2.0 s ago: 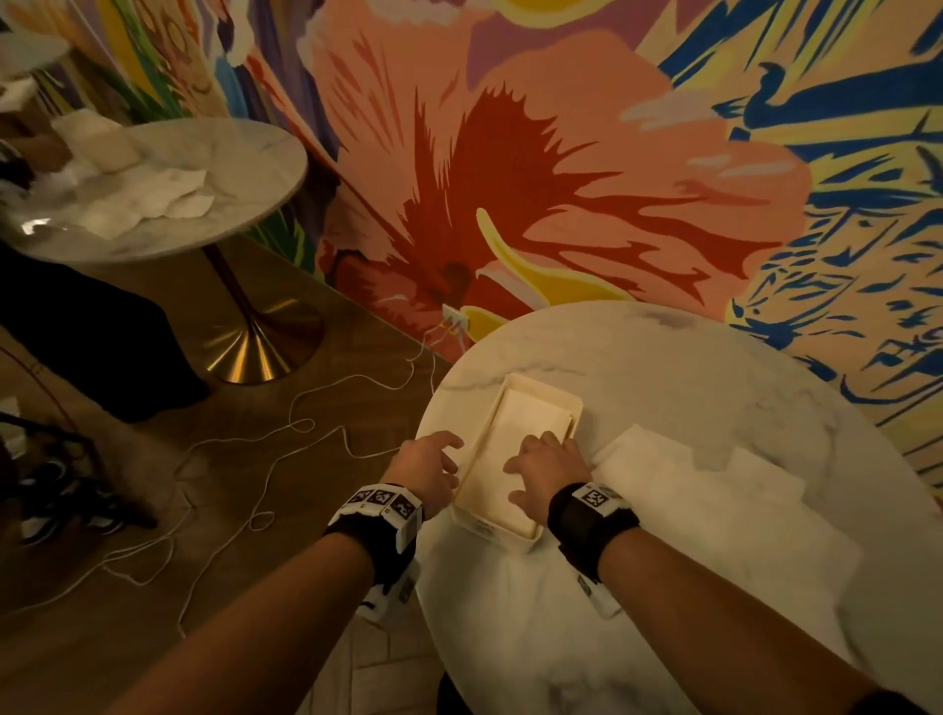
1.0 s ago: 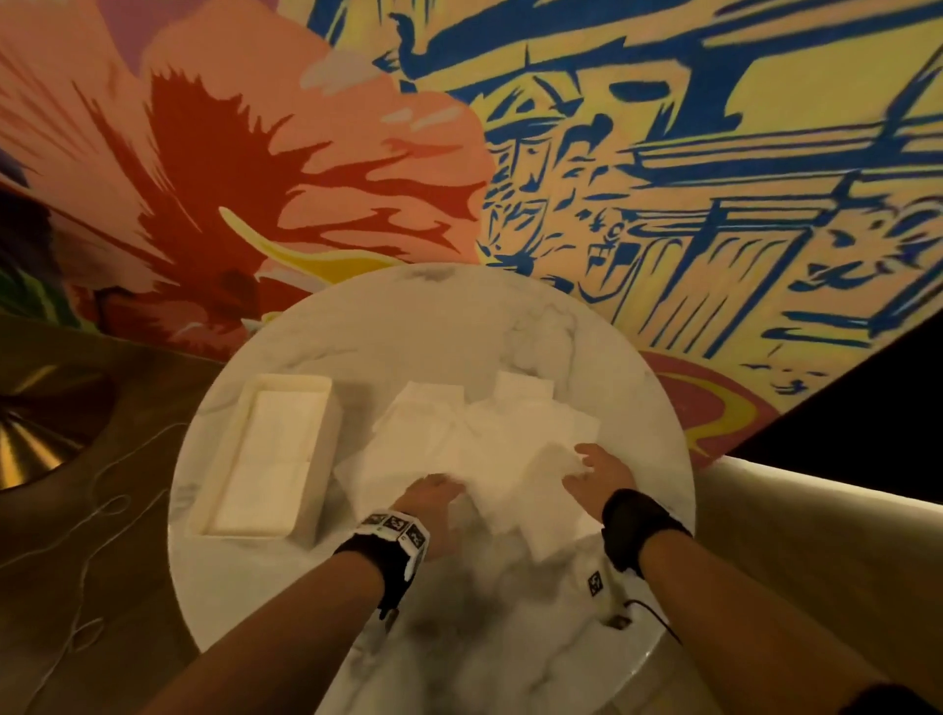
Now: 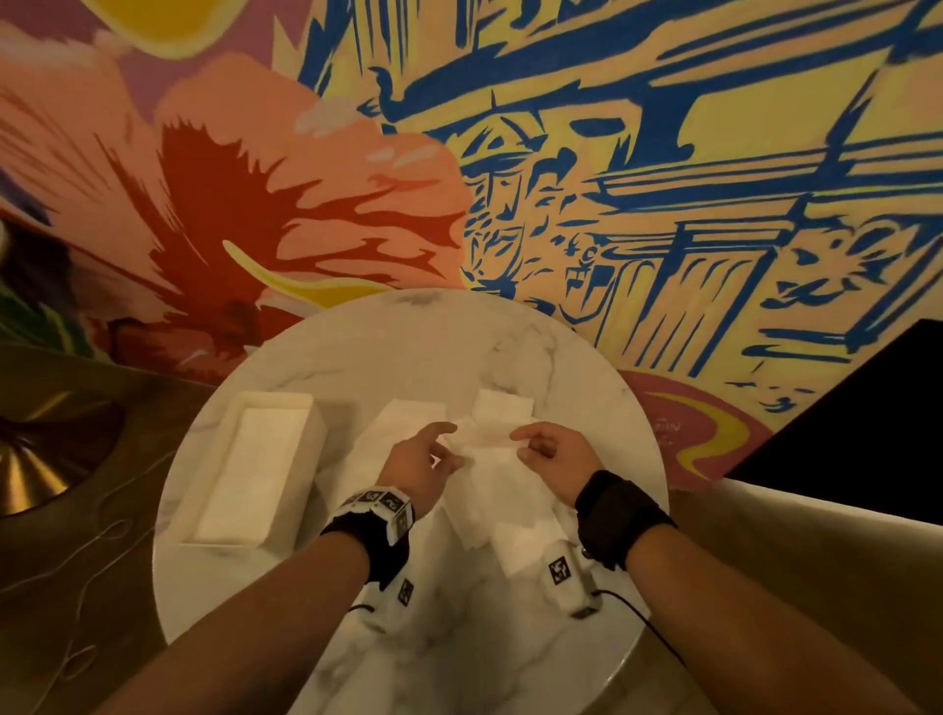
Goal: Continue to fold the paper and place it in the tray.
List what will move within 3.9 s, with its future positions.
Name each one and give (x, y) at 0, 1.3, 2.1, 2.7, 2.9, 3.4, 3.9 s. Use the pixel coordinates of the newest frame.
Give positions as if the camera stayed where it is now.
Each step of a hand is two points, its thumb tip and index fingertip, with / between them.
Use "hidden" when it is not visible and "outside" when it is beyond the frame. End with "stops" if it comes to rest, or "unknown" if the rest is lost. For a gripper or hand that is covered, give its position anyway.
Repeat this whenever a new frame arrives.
white paper napkin: (494, 472) (415, 467) (420, 432) (352, 414) (319, 437) (257, 416) (250, 441)
left hand: (462, 454)/(455, 425) (421, 437)/(421, 436) (399, 435)/(390, 400) (340, 429)/(320, 374) (309, 447)/(298, 395) (194, 469)/(195, 430) (188, 490)/(196, 450)
right hand: (522, 456)/(511, 445) (433, 437)/(433, 440) (439, 401)/(451, 382) (385, 432)/(394, 421) (353, 411)/(358, 387) (294, 386)/(297, 387) (279, 411)/(281, 411)

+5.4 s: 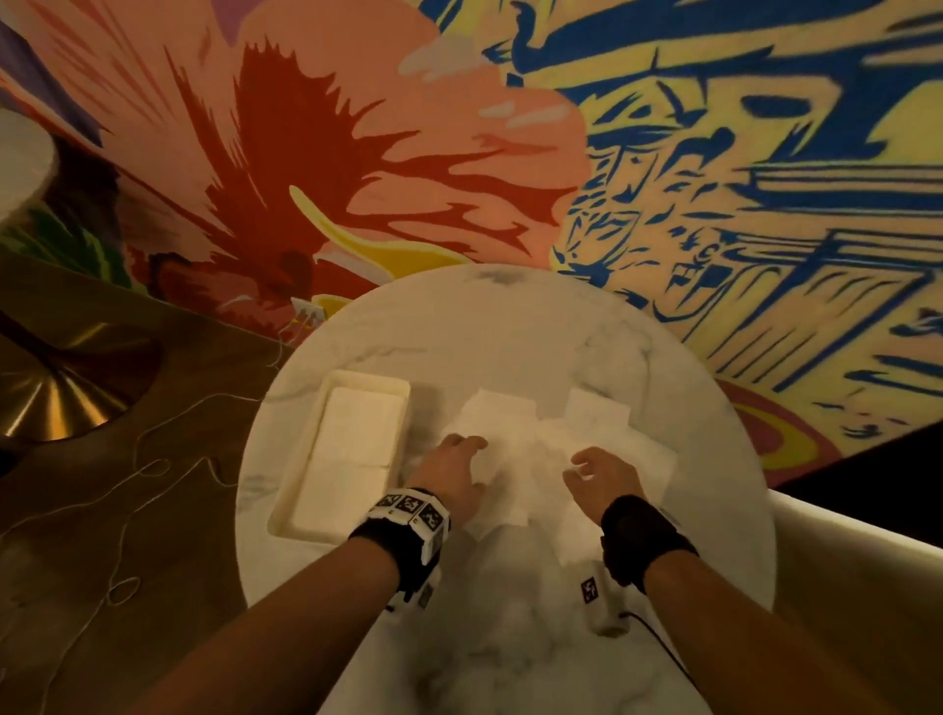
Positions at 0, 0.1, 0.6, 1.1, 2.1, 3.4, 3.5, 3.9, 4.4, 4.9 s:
white paper napkin: (557, 501) (557, 501) (594, 520) (611, 511) (564, 469) (593, 469) (583, 457) (518, 415) (411, 435) (339, 489)
left hand: (485, 479)/(487, 435) (498, 498)/(500, 450) (515, 523)/(515, 468) (542, 496)/(526, 456) (540, 410)/(539, 413) (586, 452)/(556, 416) (577, 475)/(551, 423) (509, 433)/(487, 393) (397, 454)/(384, 408) (275, 500)/(282, 469)
right hand: (566, 471)/(573, 464) (597, 486)/(610, 468) (616, 502)/(629, 492) (628, 481)/(632, 480) (587, 423)/(588, 426) (627, 422)/(622, 426) (617, 416)/(616, 415) (546, 444)/(550, 435) (449, 405)/(449, 409) (370, 452)/(370, 457)

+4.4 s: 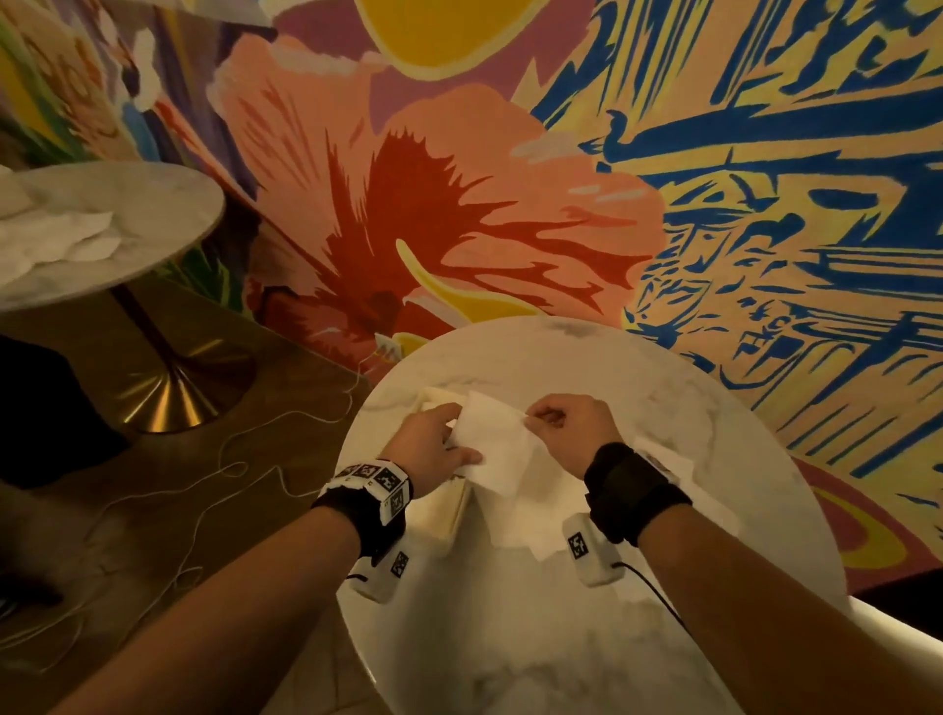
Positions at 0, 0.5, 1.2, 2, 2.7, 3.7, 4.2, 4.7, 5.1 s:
white paper napkin: (494, 441) (418, 484) (413, 490) (421, 486) stops
white paper napkin: hidden hidden hidden (622, 537) (624, 547) (693, 533) (667, 509) (621, 498) (592, 460)
left hand: (480, 454)/(471, 416) (368, 485)/(376, 461) (364, 487)/(378, 458) (544, 513)/(555, 478) (541, 580)/(561, 518) (686, 519)/(660, 467) (648, 469)/(651, 469) (608, 454)/(605, 458) (582, 462)/(565, 424)
right hand: (527, 419)/(527, 422) (451, 456)/(450, 461) (422, 494)/(428, 459) (611, 507)/(618, 495) (640, 529)/(648, 508) (729, 518)/(723, 519) (693, 479)/(692, 478) (646, 461)/(643, 464) (615, 445)/(623, 426)

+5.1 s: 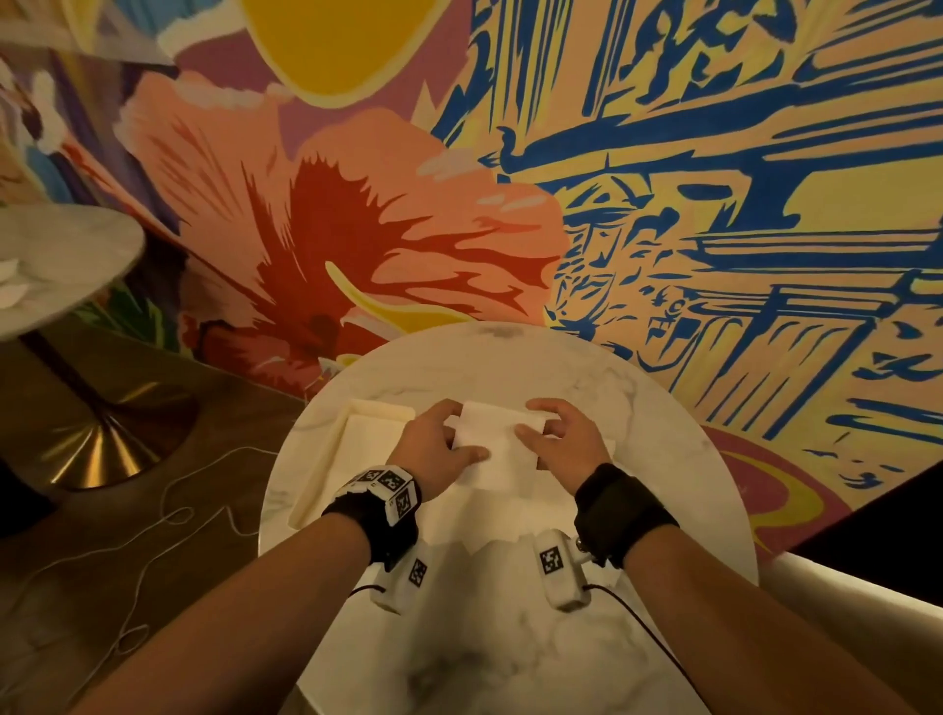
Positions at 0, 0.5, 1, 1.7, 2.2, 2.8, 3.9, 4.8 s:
white paper napkin: (498, 445) (434, 423) (375, 423) (365, 446) (356, 442) (369, 433) stops
white paper napkin: hidden hidden hidden hidden hidden (456, 459) (483, 448) (495, 441)
left hand: (488, 448)/(471, 414) (423, 443)/(405, 405) (338, 459)/(329, 433) (308, 485)/(309, 457) (311, 480)/(309, 453) (429, 453)/(438, 431) (459, 478)/(446, 456) (486, 434)/(465, 397)
right hand: (517, 429)/(524, 410) (470, 445)/(475, 437) (409, 401)/(412, 402) (385, 422)/(396, 405) (352, 456)/(354, 431) (494, 482)/(503, 486) (508, 444)/(514, 443) (518, 440)/(522, 430)

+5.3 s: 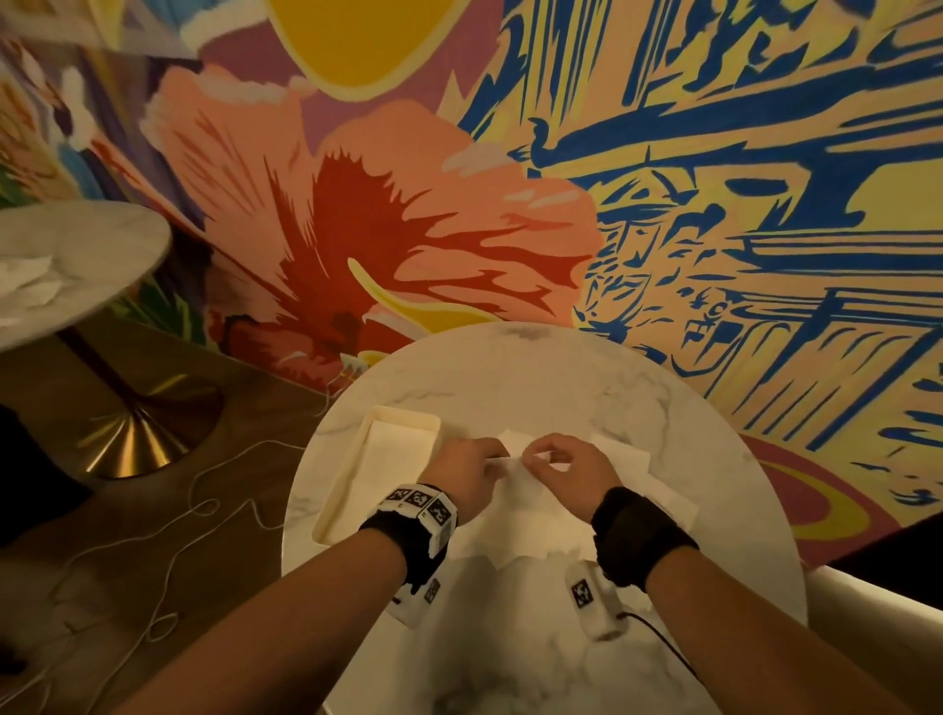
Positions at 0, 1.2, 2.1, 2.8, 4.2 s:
white paper napkin: (513, 486) (374, 476) (364, 500) (373, 516) (373, 516)
white paper napkin: hidden hidden hidden (522, 510) (523, 486)
left hand: (499, 461)/(506, 459) (350, 479)/(347, 457) (335, 494)/(338, 464) (482, 508)/(483, 478) (505, 441)/(506, 444)
right hand: (524, 455)/(527, 459) (412, 443)/(411, 449) (382, 483)/(389, 477) (531, 516)/(534, 517) (540, 456)/(539, 451)

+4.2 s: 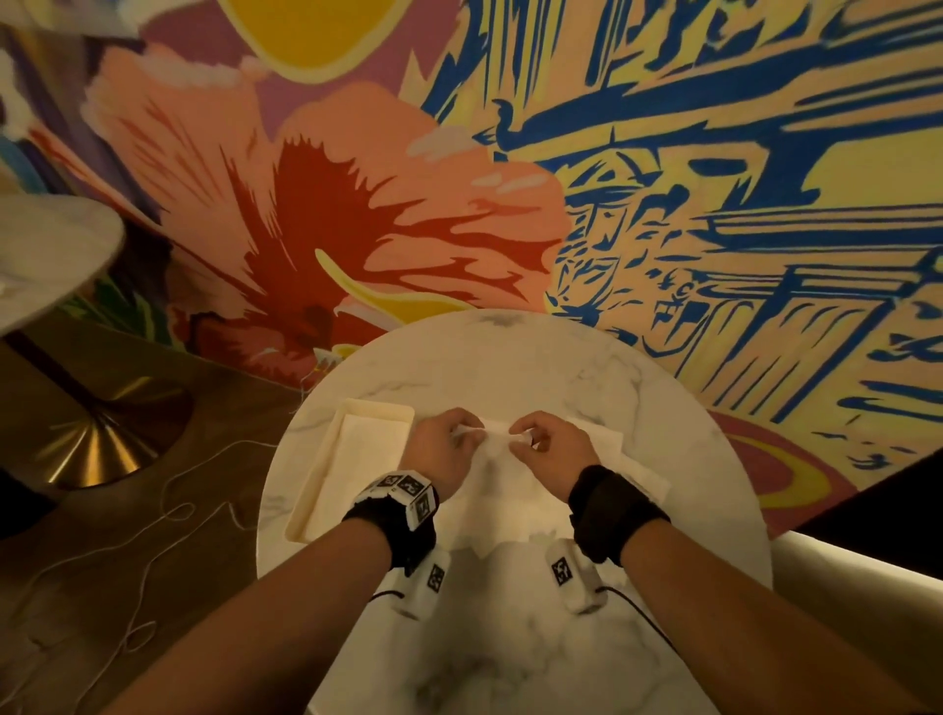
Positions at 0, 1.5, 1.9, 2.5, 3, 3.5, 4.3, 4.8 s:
white paper napkin: (498, 472) (383, 429) (374, 442) (367, 439) (364, 449) (361, 446) (370, 445) (370, 445)
left hand: (479, 428)/(480, 431) (376, 447)/(348, 394) (362, 458)/(341, 399) (307, 489)/(309, 460) (305, 494)/(307, 462) (301, 495)/(309, 462) (461, 463)/(463, 443) (478, 517)/(472, 482)
right hand: (514, 441)/(514, 436) (393, 447)/(414, 400) (408, 414)/(406, 411) (397, 408)/(400, 406) (381, 420)/(389, 406) (356, 468)/(362, 420) (537, 476)/(540, 480) (528, 478)/(538, 463)

